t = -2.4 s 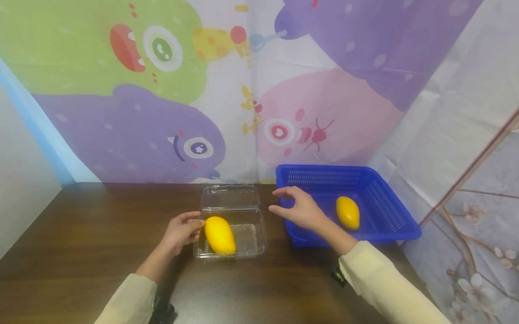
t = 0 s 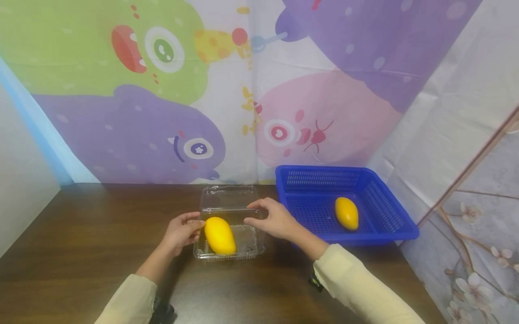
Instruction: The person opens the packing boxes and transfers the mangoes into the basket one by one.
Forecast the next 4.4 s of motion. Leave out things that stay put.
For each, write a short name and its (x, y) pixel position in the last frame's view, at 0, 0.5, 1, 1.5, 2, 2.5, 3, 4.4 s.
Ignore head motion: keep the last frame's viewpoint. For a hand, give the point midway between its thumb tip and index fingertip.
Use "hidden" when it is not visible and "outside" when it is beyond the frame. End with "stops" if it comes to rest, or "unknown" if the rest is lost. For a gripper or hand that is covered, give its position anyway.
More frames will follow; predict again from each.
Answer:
right hand: (245, 212) (240, 215) (234, 218) (231, 222) (227, 222) (223, 223) (222, 223) (218, 221)

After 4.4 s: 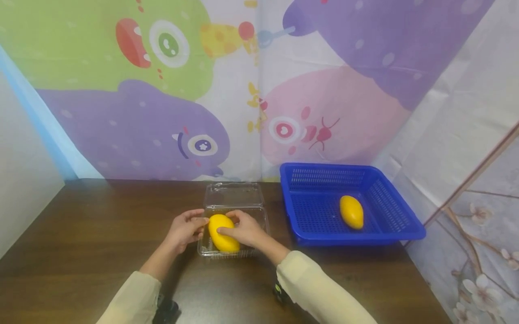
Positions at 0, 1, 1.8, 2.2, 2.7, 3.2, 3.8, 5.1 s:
yellow mango: (223, 233) (222, 232) (221, 232) (224, 230) (230, 224) (236, 218) (240, 212) (259, 200)
right hand: (222, 219) (217, 224) (218, 226) (220, 223) (225, 218) (231, 212) (236, 205) (253, 193)

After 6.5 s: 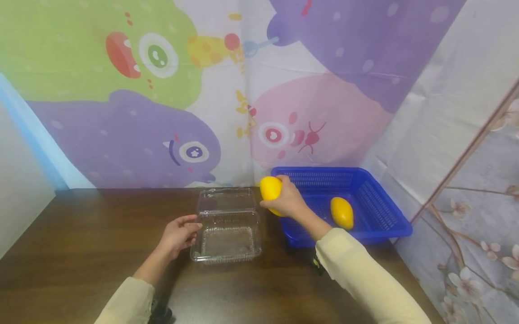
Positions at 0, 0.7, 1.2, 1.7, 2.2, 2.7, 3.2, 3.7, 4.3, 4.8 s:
yellow mango: (273, 194) (282, 193) (287, 193) (290, 195) (295, 195) (301, 197) (306, 201) (309, 203) (314, 205) (316, 207)
right hand: (267, 188) (275, 188) (280, 187) (283, 188) (288, 189) (294, 190) (299, 193) (302, 196) (306, 198) (307, 200)

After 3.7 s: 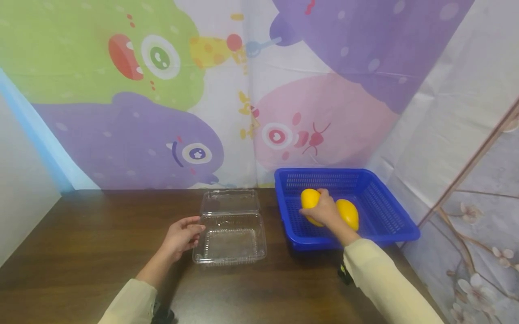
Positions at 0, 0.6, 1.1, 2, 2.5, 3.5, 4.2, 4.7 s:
yellow mango: (313, 205) (318, 207) (320, 209) (320, 209) (320, 210) (321, 215) stops
right hand: (306, 198) (310, 200) (311, 202) (312, 202) (312, 203) stops

